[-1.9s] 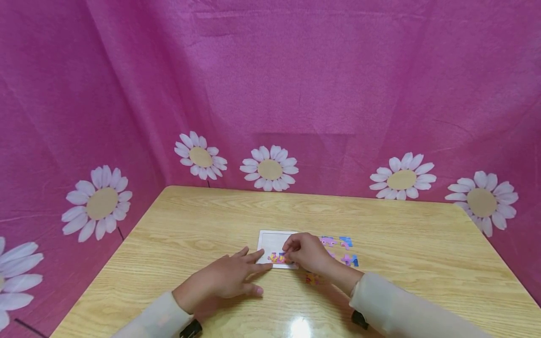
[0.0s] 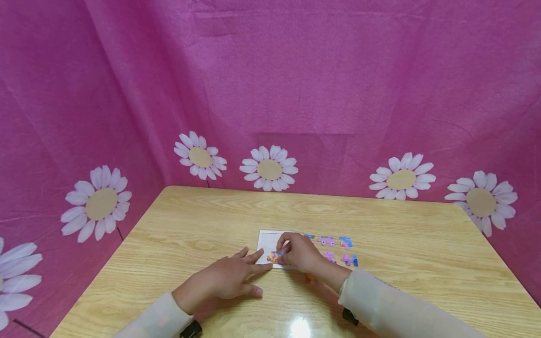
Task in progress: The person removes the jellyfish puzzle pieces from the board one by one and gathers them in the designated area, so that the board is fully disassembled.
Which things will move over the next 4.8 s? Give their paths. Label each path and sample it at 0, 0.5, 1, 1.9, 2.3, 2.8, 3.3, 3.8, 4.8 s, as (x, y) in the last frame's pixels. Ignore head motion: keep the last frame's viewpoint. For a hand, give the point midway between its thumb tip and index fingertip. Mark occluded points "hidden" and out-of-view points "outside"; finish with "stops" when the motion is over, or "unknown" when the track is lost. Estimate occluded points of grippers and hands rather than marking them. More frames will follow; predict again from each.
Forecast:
pink and yellow puzzle edge piece: (276, 257) (276, 256) (279, 255) (308, 263) (321, 267) (332, 276) stops
right hand: (281, 253) (281, 252) (285, 250) (310, 255) (324, 260) (334, 270) (335, 271) (334, 272) (329, 266)

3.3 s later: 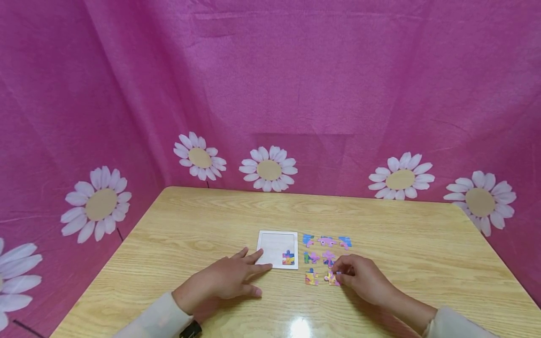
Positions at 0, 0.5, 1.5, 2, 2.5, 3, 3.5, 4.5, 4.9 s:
blue, pink and yellow puzzle corner piece: (288, 258) (288, 258) (288, 258) (288, 258) (288, 258) (288, 258) (288, 256) (292, 256) (302, 256)
right hand: (334, 271) (334, 272) (328, 266) (315, 260) (299, 253) (292, 255) (290, 253) (295, 248) (302, 249)

